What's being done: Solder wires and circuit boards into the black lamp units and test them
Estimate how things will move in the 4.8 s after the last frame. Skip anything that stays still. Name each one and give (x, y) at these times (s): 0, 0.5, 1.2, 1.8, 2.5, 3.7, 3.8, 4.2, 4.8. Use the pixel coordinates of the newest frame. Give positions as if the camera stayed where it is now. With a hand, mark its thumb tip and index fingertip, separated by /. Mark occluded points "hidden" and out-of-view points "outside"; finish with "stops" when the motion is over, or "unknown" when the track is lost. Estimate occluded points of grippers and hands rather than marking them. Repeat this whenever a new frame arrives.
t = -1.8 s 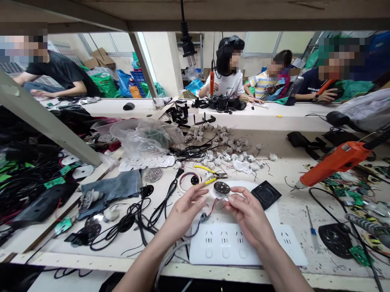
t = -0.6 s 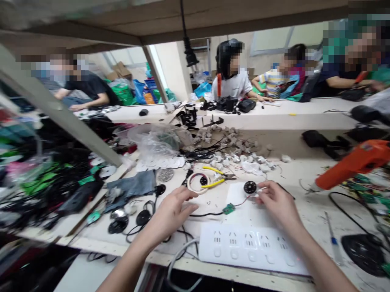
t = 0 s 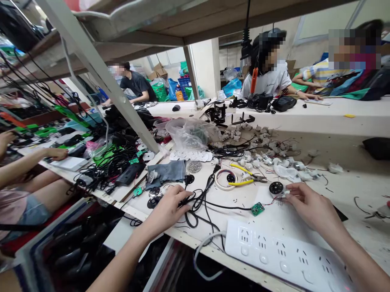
round black and white lamp disc: (277, 189) (277, 192) (277, 192) (277, 192) (277, 192) (277, 192) (277, 192) (277, 192) (284, 201)
small green circuit board on a cord: (257, 208) (257, 208) hidden hidden hidden hidden hidden (249, 195) (256, 196)
bundled black power cord with plug: (190, 208) (183, 210) (293, 226) (348, 251) (325, 248) (302, 211) (270, 201) (183, 204) (185, 204)
left hand: (191, 203)/(194, 196) (194, 183)/(190, 187) (284, 180)/(272, 184) (311, 266)/(309, 244) (293, 275)/(303, 244) (297, 253)/(275, 223) (252, 201)/(239, 204) (192, 183)/(181, 184) (256, 197)/(257, 197)
right hand: (288, 194)/(287, 189) (286, 212)/(283, 212) (281, 258)/(274, 255) (385, 276)/(370, 276) (369, 275)/(352, 273) unknown

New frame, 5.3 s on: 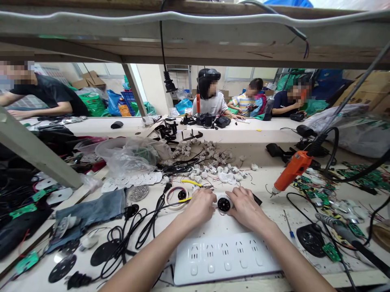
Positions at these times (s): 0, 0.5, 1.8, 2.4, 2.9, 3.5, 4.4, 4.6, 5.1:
round black and white lamp disc: (224, 204) (222, 202) (230, 197) (231, 208) (229, 207) (230, 208) (229, 205) stops
square black plastic housing: (256, 200) (256, 200) (230, 220) stops
left hand: (208, 207)/(215, 206) (205, 204)/(214, 204) (217, 233)/(224, 230) (223, 218)/(221, 222) (220, 216)/(220, 220) (216, 213)/(216, 213) (221, 216)/(219, 228) (222, 218)/(219, 225) (212, 195)/(207, 193)
right hand: (231, 206)/(226, 197) (233, 197)/(227, 197) (238, 197)/(230, 193) (235, 209)/(228, 205) (236, 207)/(229, 201) (236, 208)/(229, 205) (233, 206)/(227, 202) stops

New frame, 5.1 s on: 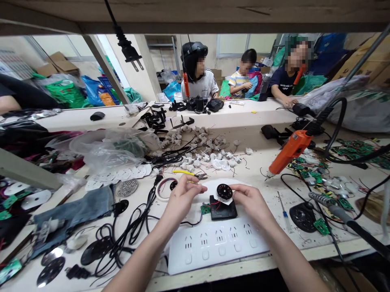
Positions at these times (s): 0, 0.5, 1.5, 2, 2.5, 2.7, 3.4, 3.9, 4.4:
round black and white lamp disc: (224, 193) (222, 197) (229, 206) stops
soldering iron with grey grip: (340, 213) (340, 213) (300, 241) (273, 259) (260, 247) stops
left hand: (202, 186)/(198, 183) (219, 208)/(211, 202) (223, 212)/(219, 210) (223, 211)/(218, 208) (223, 213)/(218, 210) (223, 213)/(218, 210) (221, 214)/(219, 209) stops

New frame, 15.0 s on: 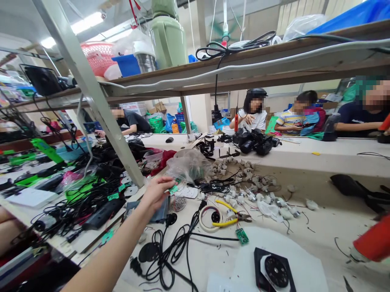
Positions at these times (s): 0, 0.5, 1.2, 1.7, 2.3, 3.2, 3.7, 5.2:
small green circuit board with thin wires: (174, 190) (251, 263) outside outside outside outside hidden outside
left hand: (176, 180)/(174, 179) (249, 250)/(240, 247) (263, 288)/(258, 280) (273, 289)/(263, 289) (259, 287)/(253, 288) (263, 279)/(256, 280) (270, 282)/(261, 284) (280, 290)/(263, 283)

